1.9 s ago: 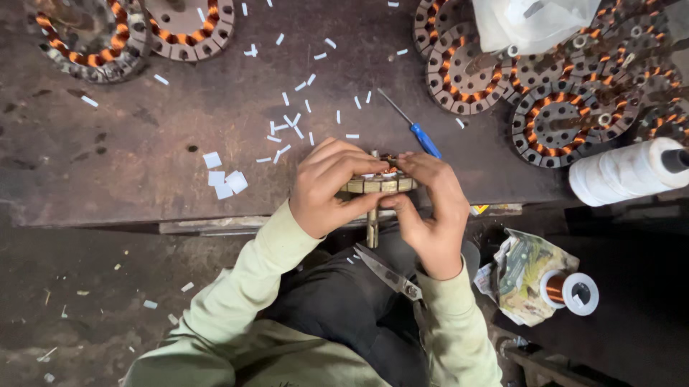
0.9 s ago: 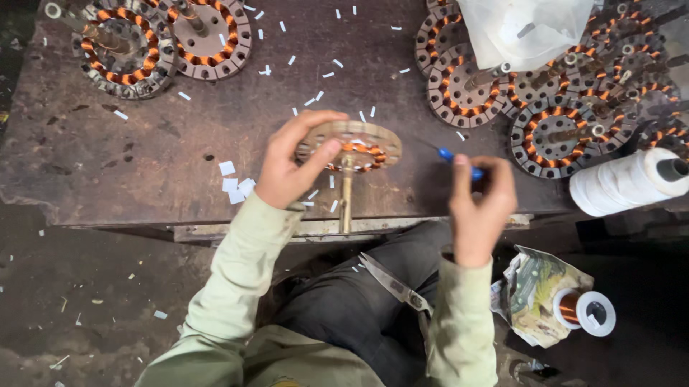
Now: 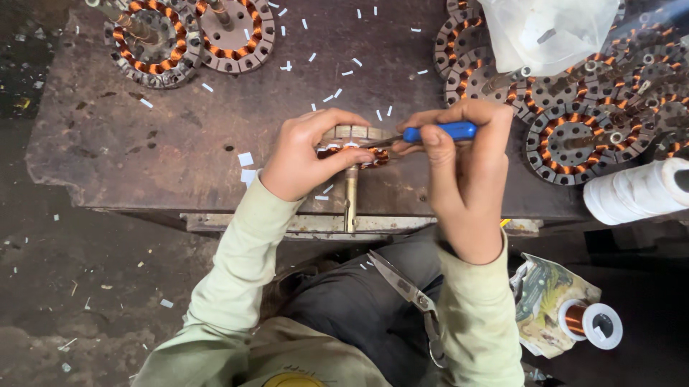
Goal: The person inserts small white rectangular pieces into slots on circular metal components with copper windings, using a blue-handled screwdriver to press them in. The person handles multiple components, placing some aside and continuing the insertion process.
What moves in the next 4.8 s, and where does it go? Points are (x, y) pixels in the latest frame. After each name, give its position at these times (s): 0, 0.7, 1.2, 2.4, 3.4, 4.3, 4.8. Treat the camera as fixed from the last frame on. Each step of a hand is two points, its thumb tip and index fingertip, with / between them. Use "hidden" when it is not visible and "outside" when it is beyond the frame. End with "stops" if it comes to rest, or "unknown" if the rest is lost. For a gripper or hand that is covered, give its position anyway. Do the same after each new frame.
copper-wound stator with brass-coloured shaft: (351, 144) (359, 144) (353, 144) (400, 125) (401, 142) (405, 155) (405, 149)
blue-handled screwdriver: (409, 135) (476, 145) (413, 133) hidden (452, 174) stops
small white insulation piece: (265, 179) (265, 179) (265, 179) (265, 179) (263, 179) (432, 163) (421, 157)
left hand: (368, 156)/(363, 123) (368, 153)/(359, 125) (369, 157)/(360, 130) (408, 137)/(392, 111) (410, 154)/(397, 128) (413, 167)/(402, 141) (412, 163)/(404, 136)
right hand: (436, 130)/(452, 127) (530, 143)/(538, 143) (422, 116)/(435, 110) (397, 191)/(389, 163) (267, 183)/(272, 176) (441, 180)/(443, 176) (440, 176)/(431, 170)

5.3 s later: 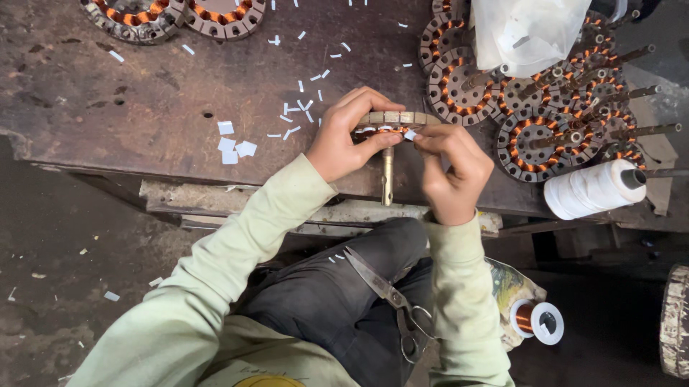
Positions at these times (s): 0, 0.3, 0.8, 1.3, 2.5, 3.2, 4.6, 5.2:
copper-wound stator with brass-coloured shaft: (394, 124) (396, 123) (399, 121) (396, 132) (382, 122) (391, 139) stops
blue-handled screwdriver: (437, 155) (437, 155) (437, 155) (437, 155) (437, 155) (470, 184) (438, 164) (495, 180)
small white insulation piece: (410, 135) (411, 132) (407, 129) (405, 140) (386, 128) hidden hidden hidden
left hand: (399, 139)/(396, 112) (403, 140)/(397, 113) (395, 141)/(400, 108) (404, 149)/(395, 120) (381, 133)/(377, 108) (389, 156)/(394, 126) stops
right hand: (427, 146)/(424, 144) (431, 148)/(424, 142) (408, 151)/(405, 136) (394, 151)/(423, 114) (375, 147)/(403, 104) (498, 183)/(506, 189) (466, 175)/(480, 177) (549, 193)/(549, 194)

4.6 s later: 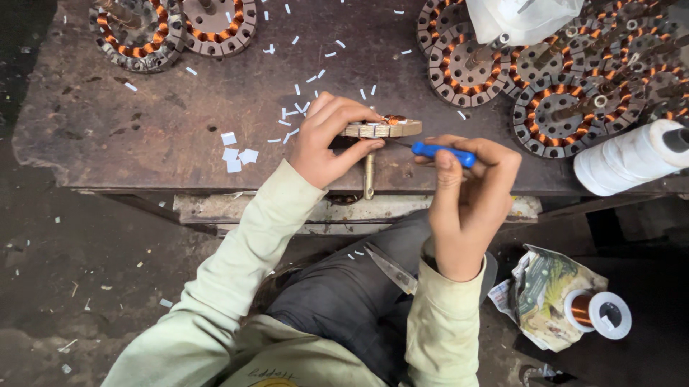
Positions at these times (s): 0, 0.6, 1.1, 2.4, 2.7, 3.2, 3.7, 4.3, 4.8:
copper-wound stator with brass-coloured shaft: (379, 129) (381, 130) (380, 129) (379, 128) (383, 127) (379, 114) (375, 112) stops
blue-handled screwdriver: (418, 148) (481, 158) (464, 152) hidden (486, 137) (415, 124) stops
small white insulation piece: (249, 156) (249, 156) (249, 156) (249, 156) (249, 156) (249, 156) (249, 156) (251, 159) (319, 142)
left hand: (379, 144)/(373, 118) (380, 146)/(377, 119) (383, 146)/(376, 114) (371, 141)/(372, 113) (374, 141)/(375, 114) (371, 130)/(371, 101) (369, 125)/(366, 96) stops
right hand: (448, 157)/(465, 157) (540, 166)/(545, 167) (517, 156)/(521, 155) (361, 162)/(358, 144) (491, 149)/(507, 154) (362, 264)/(361, 263) unknown

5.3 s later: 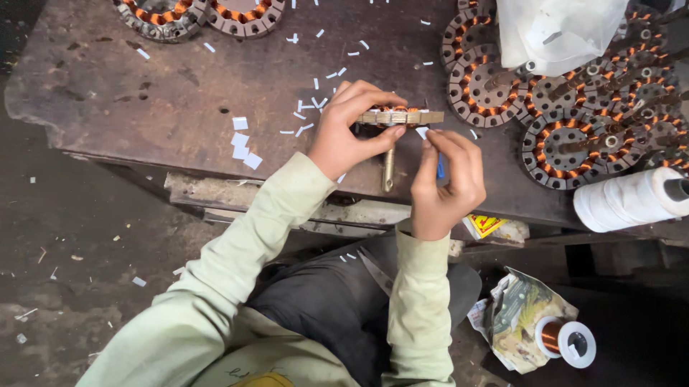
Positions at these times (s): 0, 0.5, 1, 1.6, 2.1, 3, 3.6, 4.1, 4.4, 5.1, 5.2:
copper-wound stator with brass-coloured shaft: (398, 117) (404, 116) (405, 117) (406, 116) (404, 115) (405, 118) (406, 123) (414, 114) (417, 116) (405, 119) (402, 119)
small white insulation piece: (422, 132) (419, 130) (420, 133) (418, 130) (415, 129) (411, 116) hidden hidden hidden hidden hidden
left hand: (399, 132)/(400, 103) (403, 132)/(405, 106) (405, 132)/(407, 104) (406, 130)/(409, 102) (404, 130)/(406, 100) (405, 122)/(402, 97) (402, 123)/(411, 93) (418, 127)/(427, 91) (432, 130)/(438, 101) (409, 137)/(409, 108) (401, 131)/(404, 104)
right hand: (431, 144)/(433, 134) (431, 146)/(429, 133) (434, 147)/(432, 138) (433, 147)/(427, 130) (412, 143)/(410, 129) (412, 125)/(431, 102) (402, 123)/(428, 98) (431, 121)/(442, 89) (451, 121)/(450, 94) (441, 123)/(445, 98) (448, 121)/(453, 97)

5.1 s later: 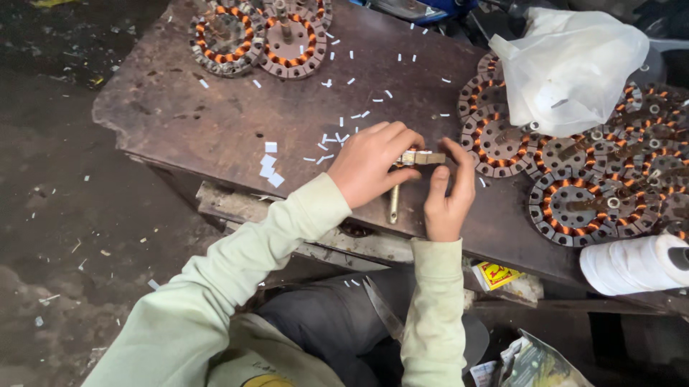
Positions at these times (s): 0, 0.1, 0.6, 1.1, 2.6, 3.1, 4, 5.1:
copper-wound stator with brass-coloured shaft: (411, 158) (409, 158) (310, 91) (304, 78) (293, 84) stops
copper-wound stator with steel shaft: (497, 141) (497, 141) (497, 141) (497, 141) (492, 116) (388, 162) (391, 151) (383, 168)
blue-handled screwdriver: (442, 176) (442, 176) (442, 176) (442, 176) (442, 176) (442, 176) (487, 182) (448, 181)
left hand: (413, 174)/(414, 148) (407, 168)/(410, 144) (316, 72)/(307, 63) (312, 58)/(302, 52) (545, 53)/(530, 56) (386, 103)/(387, 122) (399, 157)/(400, 128) (382, 179)/(381, 153)
right hand: (442, 165)/(448, 144) (449, 163)/(456, 144) (432, 159)/(439, 148) (424, 156)/(439, 146) (435, 172)/(443, 175) (446, 183)/(460, 183) (511, 184)/(512, 182) (487, 183)/(485, 177)

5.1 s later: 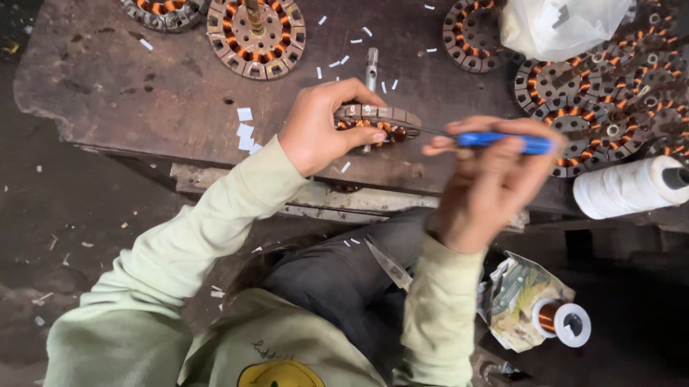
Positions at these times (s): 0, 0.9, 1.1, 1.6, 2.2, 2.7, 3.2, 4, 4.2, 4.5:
copper-wound stator with steel shaft: (374, 123) (366, 119) (364, 118) (369, 106) (367, 101) (367, 104) (369, 116) (368, 112) stops
blue-handled screwdriver: (460, 139) (323, 93) (442, 63) (429, 138) (434, 119) stops
left hand: (380, 140)/(375, 110) (361, 118)/(362, 105) (361, 125)/(360, 99) (388, 104)/(373, 71) (387, 93)/(372, 64) (385, 98)/(369, 71) (372, 125)/(365, 93) (374, 124)/(366, 93) (378, 124)/(368, 95) (387, 124)/(376, 93)
right hand: (507, 139)/(501, 130) (325, 105)/(343, 98) (427, 88)/(433, 81) (421, 151)/(426, 131) (255, 171)/(259, 158) (260, 174)/(256, 157) (327, 168)/(335, 167) (394, 127)/(386, 114) (399, 131)/(387, 115) (405, 134)/(386, 111)

